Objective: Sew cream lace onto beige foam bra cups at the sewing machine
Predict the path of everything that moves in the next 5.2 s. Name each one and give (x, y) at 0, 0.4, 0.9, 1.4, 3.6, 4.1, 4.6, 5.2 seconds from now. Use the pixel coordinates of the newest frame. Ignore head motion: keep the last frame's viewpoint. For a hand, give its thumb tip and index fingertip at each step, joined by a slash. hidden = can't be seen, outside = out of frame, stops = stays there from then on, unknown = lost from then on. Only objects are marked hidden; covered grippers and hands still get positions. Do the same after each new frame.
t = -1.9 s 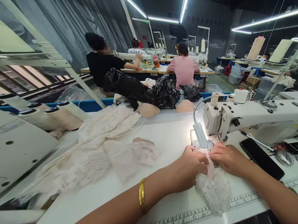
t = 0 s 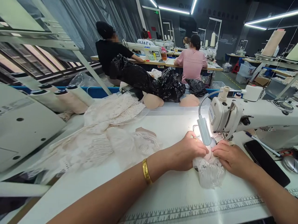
lace-covered beige bra cup: (210, 166) (208, 158) (209, 155) (207, 151) (206, 146) (207, 146) (205, 146) (203, 142)
left hand: (191, 156)/(194, 161) (195, 152)/(203, 155) (197, 152)/(204, 154) (200, 165)/(195, 157) (194, 148)/(200, 152) (194, 148)/(204, 150) (201, 153)/(198, 156) (201, 152)/(199, 158)
right hand: (220, 154)/(215, 160) (225, 148)/(217, 149) (223, 145)/(219, 144) (214, 155)/(210, 154) (222, 144)/(217, 143) (222, 144)/(218, 143) (221, 148)/(216, 149) (216, 153)/(212, 156)

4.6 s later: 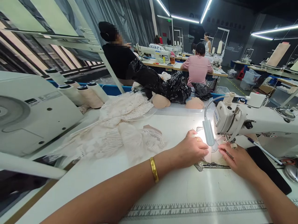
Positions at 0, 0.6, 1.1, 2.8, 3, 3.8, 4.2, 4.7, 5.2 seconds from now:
lace-covered beige bra cup: (208, 147) (206, 143) (200, 136) (200, 132) stops
cream lace piece: (133, 142) (133, 142) (133, 142) (187, 192) (193, 184) (186, 190) (186, 190) (186, 190) (185, 188)
beige foam bra cup: (153, 131) (153, 131) (153, 131) (153, 131) (152, 133) (151, 143) (157, 128) (168, 138) (178, 154)
cream lace piece: (154, 141) (154, 141) (154, 141) hidden hidden (138, 169) (138, 154) stops
left hand: (203, 154)/(200, 156) (203, 153)/(201, 159) (204, 157)/(205, 153) (165, 151)/(164, 153) unknown
right hand: (222, 151)/(218, 152) (218, 155)/(213, 158) (220, 152)/(214, 150) (195, 167)/(198, 174) (197, 159)/(201, 166) (193, 168)/(196, 174) (194, 167)/(197, 174) (194, 168)/(197, 175) (196, 164)/(198, 171)

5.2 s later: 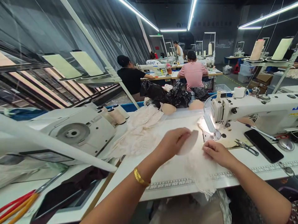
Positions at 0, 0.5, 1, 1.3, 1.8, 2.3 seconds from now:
cream lace piece: (199, 169) (201, 172) (194, 149) (196, 152) (195, 149) (209, 144)
beige foam bra cup: (189, 142) (199, 156) (200, 146) (203, 145) (202, 145) (209, 142)
left hand: (187, 134)/(189, 136) (203, 161)/(202, 154) (195, 157)/(190, 158) (195, 138)/(194, 141) (189, 128)/(188, 129) (206, 145)/(203, 150)
right hand: (203, 147)/(206, 153) (205, 150)/(207, 154) (213, 145)/(210, 150) (216, 146)/(213, 150) (215, 147)/(212, 152) unknown

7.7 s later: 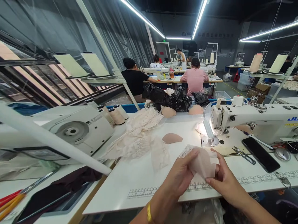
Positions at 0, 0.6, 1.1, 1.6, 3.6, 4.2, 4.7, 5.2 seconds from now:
cream lace piece: (197, 162) (212, 167) (213, 161) (214, 161) (213, 152) (217, 148) (214, 146) (213, 148)
beige foam bra cup: (203, 164) (211, 150) (211, 148) (211, 148) (212, 146) (215, 144) (213, 145) (211, 150)
left hand: (200, 152)/(201, 152) (202, 159)/(205, 166) (204, 158)/(205, 163) (206, 158)/(205, 163) (201, 147)/(203, 151) (206, 144)/(206, 151) (206, 151)/(209, 149) (208, 156)/(206, 154)

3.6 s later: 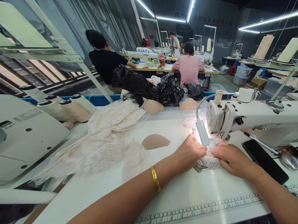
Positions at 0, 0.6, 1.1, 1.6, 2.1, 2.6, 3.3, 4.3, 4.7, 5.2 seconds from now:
lace-covered beige bra cup: (190, 124) (190, 124) (190, 124) (190, 124) (190, 124) (190, 124) (190, 124) (190, 124) (190, 124) (183, 131)
cream lace piece: (209, 160) (213, 155) (211, 153) (210, 155) (212, 154) (212, 153) (212, 151) (210, 149) (205, 143) (197, 134)
beige foam bra cup: (208, 152) (212, 150) (209, 152) (208, 157) (211, 156) (211, 154) (211, 152) (209, 149) (204, 143) (197, 134)
left hand: (194, 153)/(196, 159) (200, 149)/(200, 158) (201, 159)/(204, 157) (203, 166)/(200, 164) (195, 154)/(202, 158) (195, 153)/(199, 158) (195, 153)/(200, 157) (202, 160)/(207, 163) (199, 150)/(200, 156) (183, 142)/(181, 147)
right hand: (221, 156)/(215, 162) (223, 147)/(217, 147) (224, 153)/(213, 149) (222, 153)/(214, 155) (222, 153)/(210, 150) (221, 153)/(209, 145) (222, 145)/(216, 144) (221, 155)/(218, 163) (219, 152)/(211, 152) (218, 151)/(212, 152)

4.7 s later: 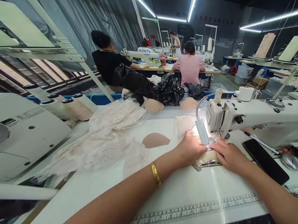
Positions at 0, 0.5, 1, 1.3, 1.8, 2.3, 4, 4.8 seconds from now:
lace-covered beige bra cup: (184, 126) (183, 129) (180, 141) (178, 150) (179, 146) hidden hidden hidden
cream lace piece: (205, 142) (196, 133) (196, 133) (196, 133) (196, 133) (196, 133) hidden hidden
beige foam bra cup: (204, 142) (196, 133) (196, 133) (196, 133) (196, 133) (196, 133) hidden hidden
cream lace piece: (136, 159) (136, 159) (136, 159) (136, 159) (136, 159) (136, 159) (96, 154) (177, 214)
metal thread snips: hidden hidden hidden hidden hidden hidden (241, 160) (201, 188)
left hand: (199, 150)/(199, 155) (183, 141)/(181, 146) (190, 151)/(187, 156) (196, 161)/(199, 164) (201, 151)/(201, 155) unknown
right hand: (219, 151)/(211, 151) (218, 150)/(212, 151) (219, 151)/(212, 151) (218, 151)/(212, 150) (218, 151)/(211, 151) (217, 151)/(211, 151) (244, 168)/(241, 164) (205, 192)/(203, 188)

